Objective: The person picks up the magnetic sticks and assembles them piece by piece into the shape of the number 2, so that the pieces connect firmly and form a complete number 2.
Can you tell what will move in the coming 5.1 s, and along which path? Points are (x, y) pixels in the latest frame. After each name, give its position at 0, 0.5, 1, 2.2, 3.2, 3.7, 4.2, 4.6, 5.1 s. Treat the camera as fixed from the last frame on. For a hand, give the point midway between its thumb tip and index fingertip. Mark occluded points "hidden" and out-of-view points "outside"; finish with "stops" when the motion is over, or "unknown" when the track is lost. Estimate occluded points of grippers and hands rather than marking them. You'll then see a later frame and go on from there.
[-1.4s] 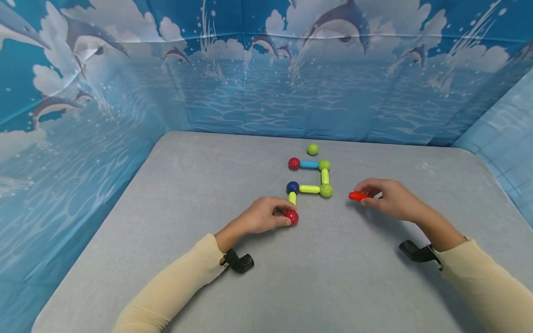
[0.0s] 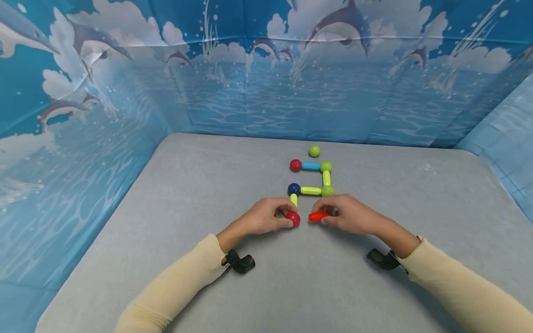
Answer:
green magnetic ball: (314, 151) (314, 151) (314, 151) (314, 151) (314, 151) (314, 151) (321, 155) (324, 152) (342, 166)
right hand: (326, 219) (320, 220) (318, 219) (317, 220) (338, 153) (324, 147) (326, 155) (329, 151) (343, 172)

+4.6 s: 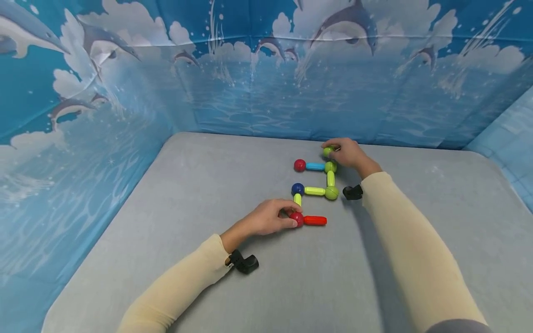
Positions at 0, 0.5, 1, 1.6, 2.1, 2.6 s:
green magnetic ball: (328, 152) (345, 166) (372, 214) (358, 223) (346, 223) (341, 223)
right hand: (333, 150) (347, 172) (375, 217) (362, 224) (350, 226) (344, 224)

